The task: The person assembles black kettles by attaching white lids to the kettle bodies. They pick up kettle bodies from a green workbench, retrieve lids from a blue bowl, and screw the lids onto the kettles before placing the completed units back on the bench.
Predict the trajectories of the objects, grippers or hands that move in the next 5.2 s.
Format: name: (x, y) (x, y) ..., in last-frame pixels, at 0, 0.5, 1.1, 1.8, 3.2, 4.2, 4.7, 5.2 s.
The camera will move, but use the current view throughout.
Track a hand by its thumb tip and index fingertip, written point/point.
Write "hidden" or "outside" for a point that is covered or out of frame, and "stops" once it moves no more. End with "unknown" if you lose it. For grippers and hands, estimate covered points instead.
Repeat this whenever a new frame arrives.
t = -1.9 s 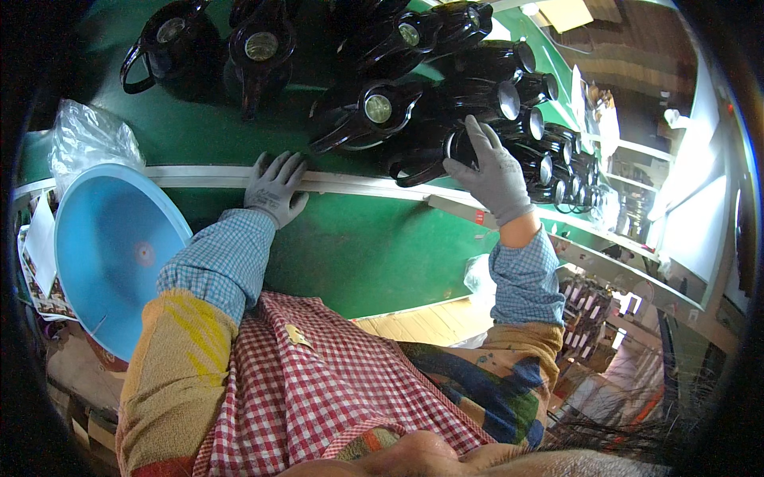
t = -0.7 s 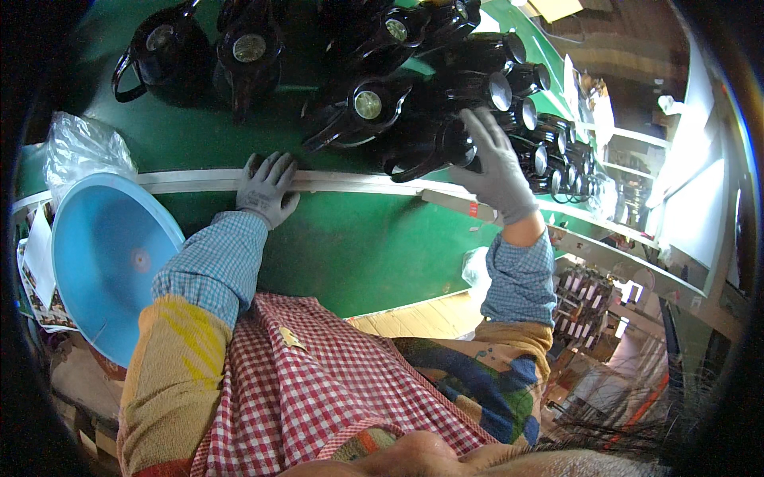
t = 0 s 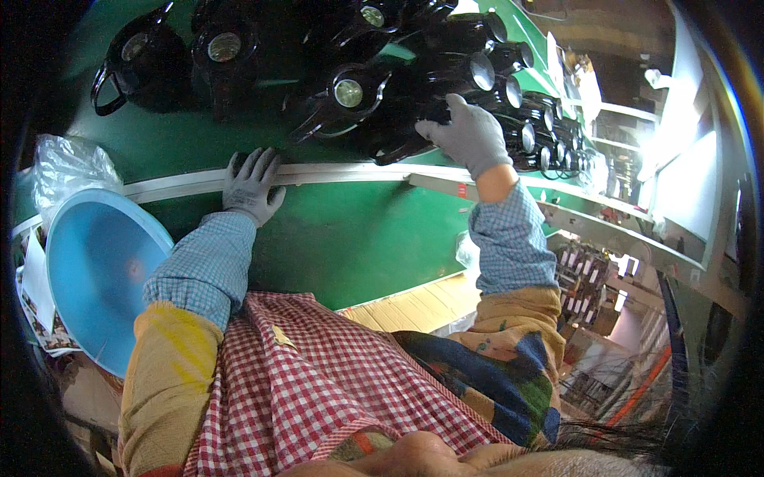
blue plastic basin: (107, 274) (107, 274) (107, 274) (107, 274) (487, 374) (465, 368) (441, 353) (451, 359)
black kettle: (403, 129) (419, 132) (454, 131) (433, 148) hidden hidden hidden hidden
black and white kettle lid: (439, 118) (456, 126) (489, 126) hidden hidden hidden hidden hidden
left hand: (280, 188)/(274, 154) (279, 189)/(273, 153) (275, 188)/(273, 153) (298, 261)/(307, 223) (455, 357)/(478, 331) (412, 370)/(418, 362) (411, 321)/(424, 301) (462, 326)/(481, 322)
right hand: (420, 126)/(452, 109) (440, 143)/(461, 103) (481, 139)/(494, 107) (427, 116)/(460, 84) (440, 401)/(448, 390) (434, 395)/(447, 397) (426, 378)/(441, 377) (432, 381)/(433, 372)

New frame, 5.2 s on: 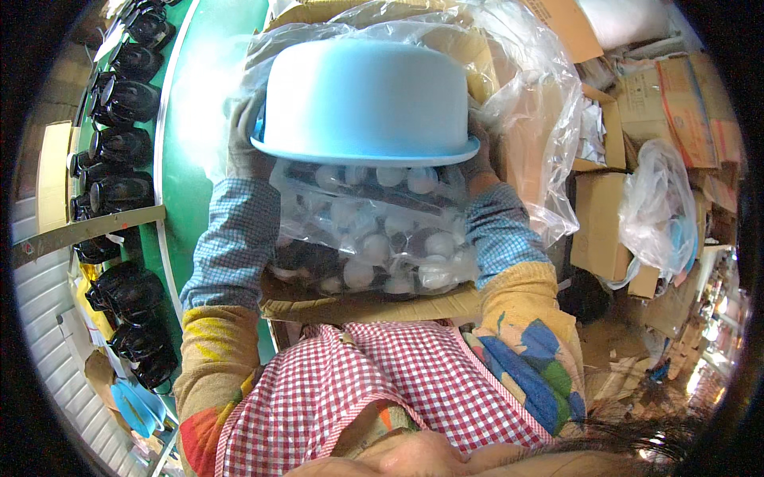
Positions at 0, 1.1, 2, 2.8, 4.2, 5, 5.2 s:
blue plastic basin: (365, 103) (378, 186) (369, 179) (367, 103) (180, 271) (203, 243) (203, 243)
left hand: (276, 112)/(257, 87) (288, 220)/(282, 204) (289, 197)/(289, 194) (246, 101)/(249, 102) (163, 332)/(161, 315) (222, 311)/(191, 285) (194, 316)/(171, 293)
right hand: (462, 114)/(451, 104) (460, 217)/(460, 206) (449, 191)/(452, 196) (497, 74)/(482, 75) (178, 177)/(181, 154) (251, 249)/(212, 228) (198, 246)/(169, 219)

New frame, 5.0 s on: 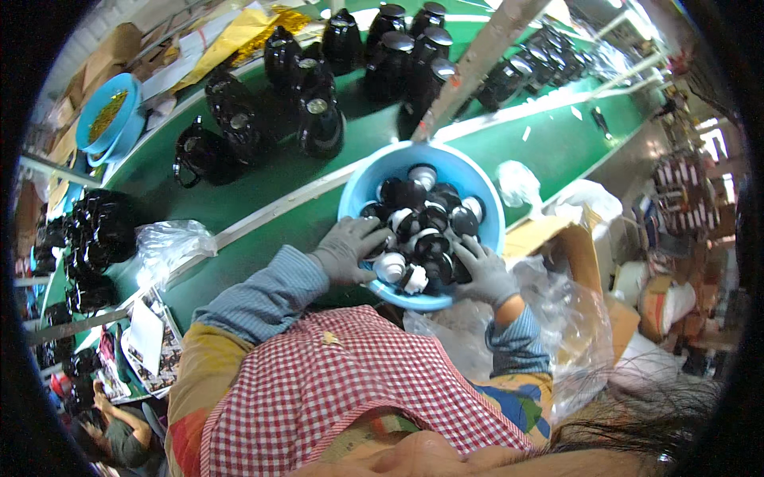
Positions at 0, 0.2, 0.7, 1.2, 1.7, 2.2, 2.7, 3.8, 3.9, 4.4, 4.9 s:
black and white kettle lid: hidden (477, 239) (319, 95) stops
black and white kettle lid: hidden (361, 231) (232, 117) (237, 103) stops
black and white kettle lid: hidden hidden hidden hidden (424, 181) (375, 43) (350, 17) (346, 12) stops
black and white kettle lid: hidden hidden hidden hidden (394, 223) (268, 149) (215, 78) (224, 73) stops
black and white kettle lid: hidden hidden hidden hidden hidden hidden hidden hidden hidden (375, 138) (310, 51)
black and white kettle lid: hidden hidden hidden hidden hidden hidden hidden hidden hidden (443, 150) (366, 47)
left hand: (370, 276)/(386, 231) (369, 254)/(376, 212) (255, 127)/(243, 100) (315, 177)/(318, 148) (391, 253)/(400, 230) (279, 180)/(253, 134) (203, 91)/(218, 63) (267, 221)/(266, 205) (262, 222)/(256, 204) (268, 229)/(257, 211) (268, 230)/(260, 211)
right hand: (456, 290)/(456, 244) (469, 256)/(474, 210) (309, 112)/(311, 75) (384, 170)/(376, 137) (419, 196)/(419, 159) (362, 44)/(382, 26) (343, 14)/(365, 8) (400, 220)/(389, 188) (405, 220)/(391, 190) (399, 157)/(396, 121) (343, 56)/(321, 39)

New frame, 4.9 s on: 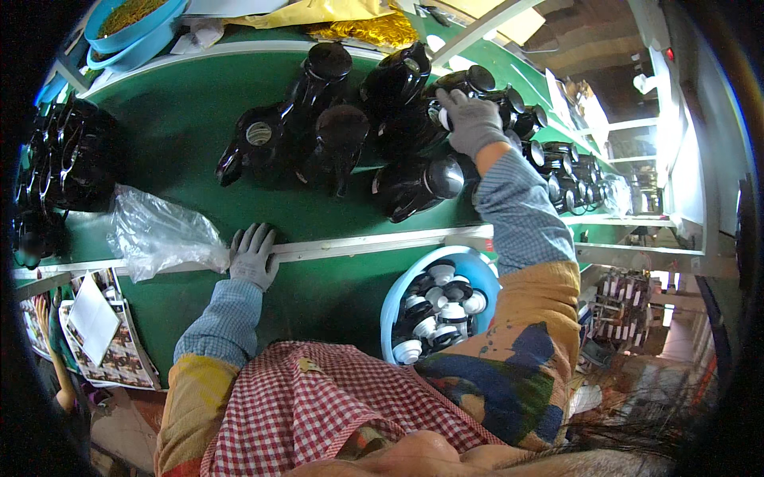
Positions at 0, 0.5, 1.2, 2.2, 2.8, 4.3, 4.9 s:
black and white kettle lid: (468, 119) (420, 55) (424, 61) (424, 61) (424, 61) (424, 61) (431, 59)
right hand: (456, 128)/(442, 90) (408, 50)/(426, 15) (460, 71)/(489, 65) (477, 61)/(497, 70) (494, 65)/(506, 70) (467, 78)/(487, 76) (413, 64)/(431, 40)

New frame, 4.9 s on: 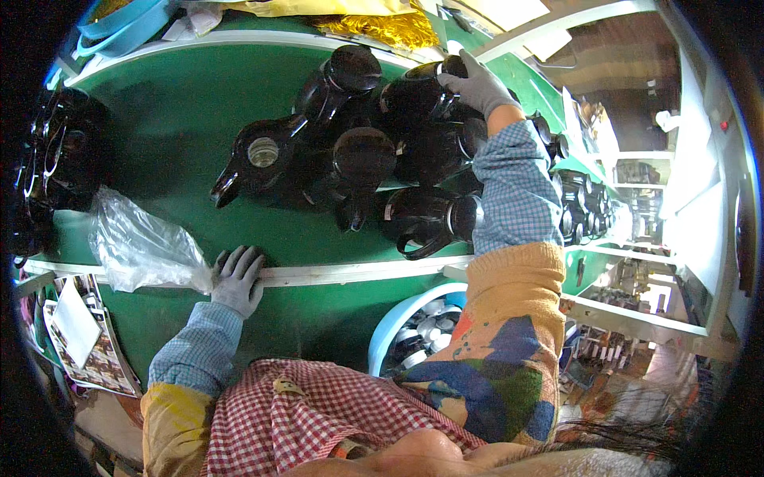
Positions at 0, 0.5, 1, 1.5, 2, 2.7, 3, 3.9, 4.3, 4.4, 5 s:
black kettle: (418, 95) (420, 96) (420, 96) (420, 96) (420, 96) (425, 98) (423, 98) (434, 100) stops
black and white kettle lid: (474, 137) (474, 137) (474, 137) (474, 137) (474, 137) (474, 137) (477, 138) (483, 141) (488, 142) stops
black and white kettle lid: (455, 72) (456, 73) (460, 75) (458, 77) (457, 76) (458, 76) (457, 77) (470, 80) stops
right hand: (435, 75)/(457, 49) (437, 76)/(455, 50) (448, 62)/(475, 56) (473, 51)/(488, 61) (447, 66)/(469, 67) (438, 72)/(460, 62) (441, 67)/(469, 72) (476, 161)/(481, 109) (492, 120)/(510, 113) (493, 123)/(510, 124) (478, 144)/(493, 111)

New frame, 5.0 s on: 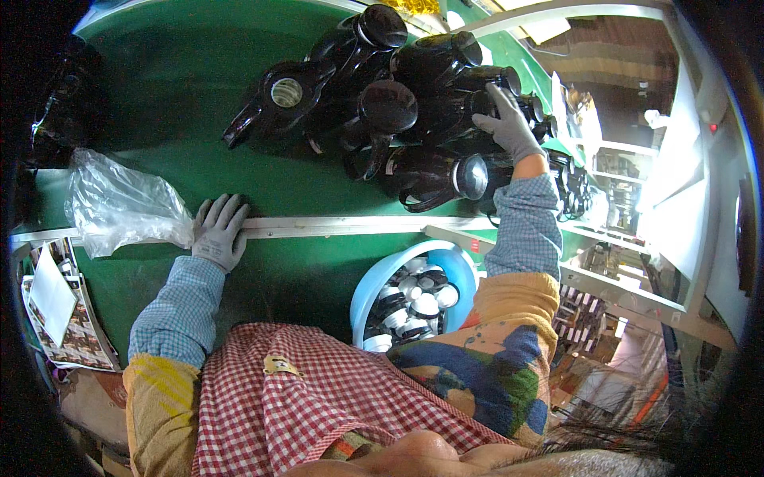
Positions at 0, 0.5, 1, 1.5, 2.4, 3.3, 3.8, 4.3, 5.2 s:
black and white kettle lid: (388, 107) (388, 107) (388, 107) (388, 107) (388, 107) (388, 107) (388, 107) (388, 107) (402, 116)
right hand: (472, 109)/(489, 80) (459, 108)/(482, 88) (468, 106)/(493, 108) (463, 199)/(482, 146) (461, 190)/(473, 145) (485, 166)/(503, 158) (464, 187)/(490, 153) (463, 180)/(486, 153) (412, 142)/(403, 74)

